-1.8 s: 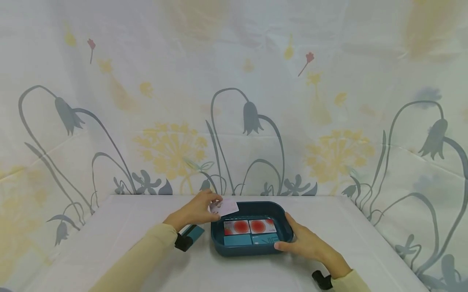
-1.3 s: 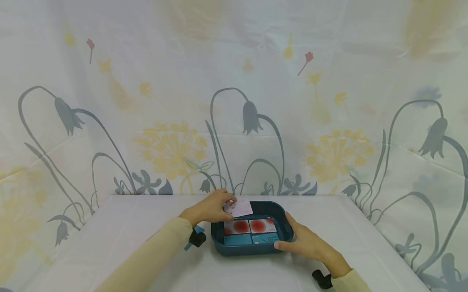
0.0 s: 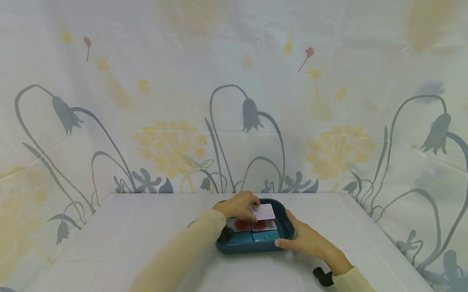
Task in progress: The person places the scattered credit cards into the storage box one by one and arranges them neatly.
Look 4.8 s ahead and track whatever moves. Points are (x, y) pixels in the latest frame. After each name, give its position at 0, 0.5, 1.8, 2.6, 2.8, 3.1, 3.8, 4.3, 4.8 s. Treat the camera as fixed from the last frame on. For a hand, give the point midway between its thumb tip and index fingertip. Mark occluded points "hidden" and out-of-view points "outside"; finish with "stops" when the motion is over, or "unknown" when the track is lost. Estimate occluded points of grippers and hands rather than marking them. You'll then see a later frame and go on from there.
pale pink patterned card: (263, 213) (265, 219) (267, 223) (264, 224) stops
left hand: (261, 213) (262, 222) (261, 226) (260, 217) (260, 213) (252, 212) (229, 218) (208, 221) (200, 230)

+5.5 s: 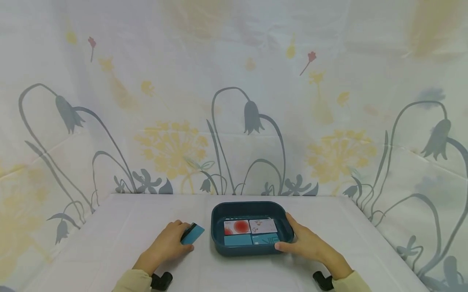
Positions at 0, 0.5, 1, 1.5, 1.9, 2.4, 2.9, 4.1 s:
blue card with black stripe: (192, 234) (191, 235) (190, 235) (191, 235) (192, 236) (192, 236) (192, 237) (202, 212)
left hand: (195, 236) (191, 236) (188, 237) (188, 237) (190, 237) (192, 239) (191, 239) (203, 214)

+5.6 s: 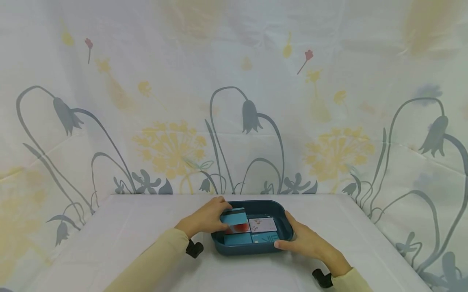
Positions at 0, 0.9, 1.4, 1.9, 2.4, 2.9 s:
blue card with black stripe: (233, 217) (239, 224) stops
left hand: (233, 216) (239, 222) (239, 224) stops

